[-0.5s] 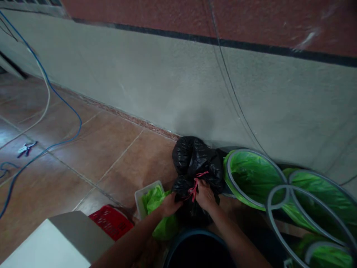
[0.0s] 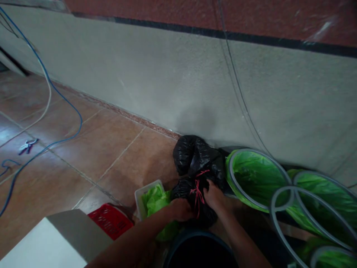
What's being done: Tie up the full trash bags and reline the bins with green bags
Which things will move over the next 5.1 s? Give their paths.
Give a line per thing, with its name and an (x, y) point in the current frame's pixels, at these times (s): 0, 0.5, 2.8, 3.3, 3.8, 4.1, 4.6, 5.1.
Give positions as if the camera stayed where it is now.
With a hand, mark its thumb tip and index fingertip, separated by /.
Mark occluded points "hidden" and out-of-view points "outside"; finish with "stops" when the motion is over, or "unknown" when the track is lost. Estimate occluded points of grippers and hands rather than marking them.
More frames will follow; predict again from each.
black trash bag with red drawstring: (195, 199) (192, 191) hidden hidden hidden hidden hidden hidden
green plastic bag: (165, 220) (165, 220) outside outside outside outside outside outside
left hand: (196, 216)/(191, 216) (188, 188)/(187, 172) unknown
right hand: (205, 187)/(207, 180) (207, 164)/(210, 159) unknown

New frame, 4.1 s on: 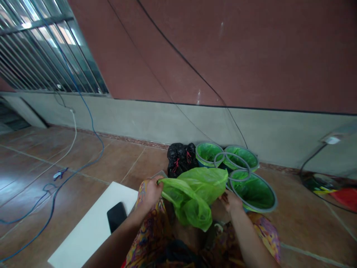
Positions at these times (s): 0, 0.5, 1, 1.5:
green plastic bag: (194, 194) (189, 195) (191, 192) (187, 197)
left hand: (162, 184)/(168, 180) (166, 184)/(175, 178) (156, 183)/(161, 178) (145, 182)/(149, 177)
right hand: (221, 186)/(224, 188) (188, 195)/(190, 198) (224, 191)/(224, 192) (231, 215)/(225, 210)

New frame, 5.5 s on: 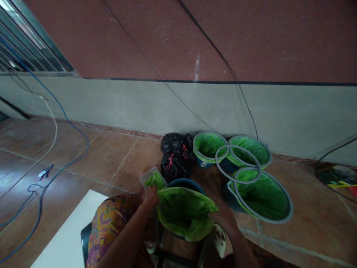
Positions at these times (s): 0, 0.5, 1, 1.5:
left hand: (155, 197)/(157, 191) (177, 193)/(178, 190) (173, 192)/(177, 190) (176, 190)/(173, 187)

